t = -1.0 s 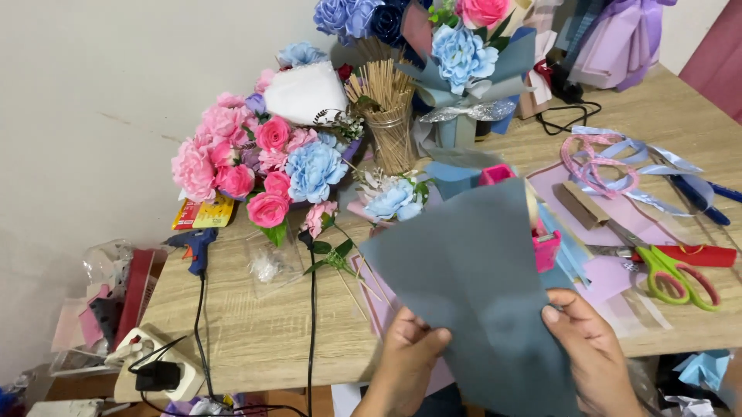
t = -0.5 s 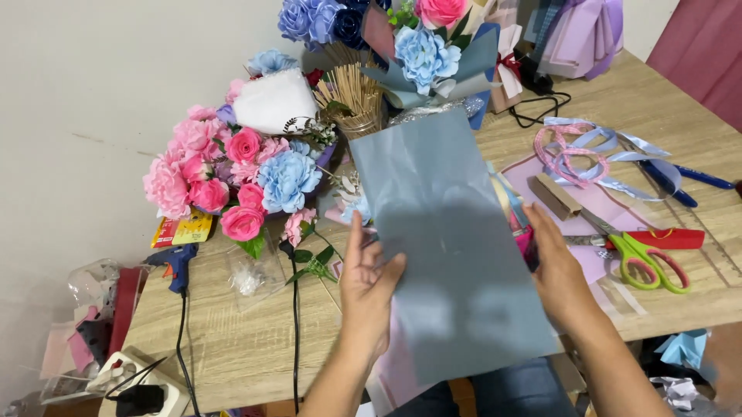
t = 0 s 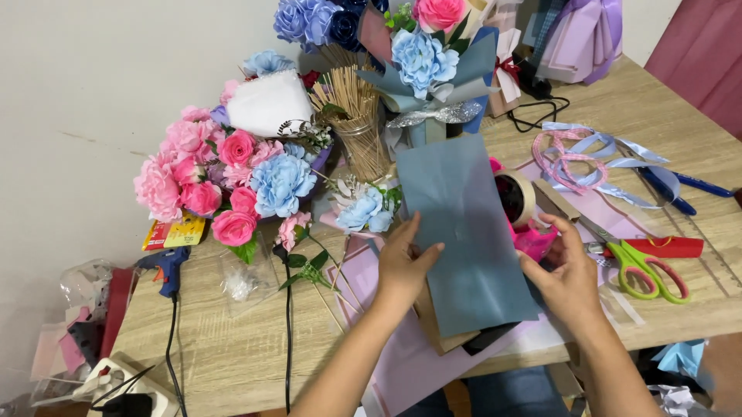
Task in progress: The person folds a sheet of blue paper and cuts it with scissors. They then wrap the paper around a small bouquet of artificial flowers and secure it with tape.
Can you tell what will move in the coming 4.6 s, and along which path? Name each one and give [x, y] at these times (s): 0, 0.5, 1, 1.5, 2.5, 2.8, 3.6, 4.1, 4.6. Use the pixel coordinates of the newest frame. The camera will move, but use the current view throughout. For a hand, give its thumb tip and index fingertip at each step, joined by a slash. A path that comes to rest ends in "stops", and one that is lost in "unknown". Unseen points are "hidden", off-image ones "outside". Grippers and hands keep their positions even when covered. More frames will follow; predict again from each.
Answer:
gray-blue paper sheet: [466, 235] [422, 263] [381, 284] [487, 302] [498, 298] [498, 299] [468, 310] [501, 309] [508, 304]
pink tape dispenser: [522, 211] [489, 219] [470, 212] stops
left hand: [439, 248]/[418, 215] [401, 294]/[374, 254] [405, 345]/[344, 328] outside [437, 321]/[442, 323] [429, 320]/[437, 325] [377, 300]/[387, 298] [218, 286]/[214, 268] [261, 286]/[246, 275]
right hand: [517, 258]/[541, 213] [500, 266]/[514, 226] [496, 395]/[433, 324] [473, 310]/[476, 293] [469, 338]/[467, 304] [468, 340]/[463, 306] [462, 347]/[455, 314] [494, 341]/[519, 342] [507, 345]/[507, 311]

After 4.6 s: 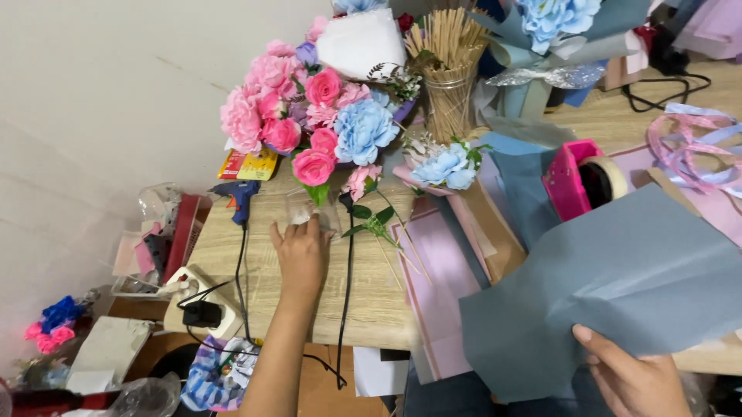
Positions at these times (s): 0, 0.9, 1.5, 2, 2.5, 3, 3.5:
gray-blue paper sheet: [591, 299] [519, 340] [613, 219] [577, 221] [574, 220] [547, 237] [547, 237]
pink tape dispenser: [582, 183] [582, 183] [660, 177] [724, 172] [693, 172] [598, 206] [590, 210]
left hand: [330, 232]/[317, 218] [481, 338]/[463, 294] [558, 196]/[508, 132] [553, 228]/[531, 189] [567, 241]/[544, 186] [492, 228]/[469, 206] [460, 230]/[415, 194]
right hand: [581, 341]/[587, 306] [565, 326]/[585, 272] [607, 242]/[643, 198] [700, 238]/outside [663, 248]/[736, 225] [594, 257]/[649, 204] [576, 255]/[575, 242]

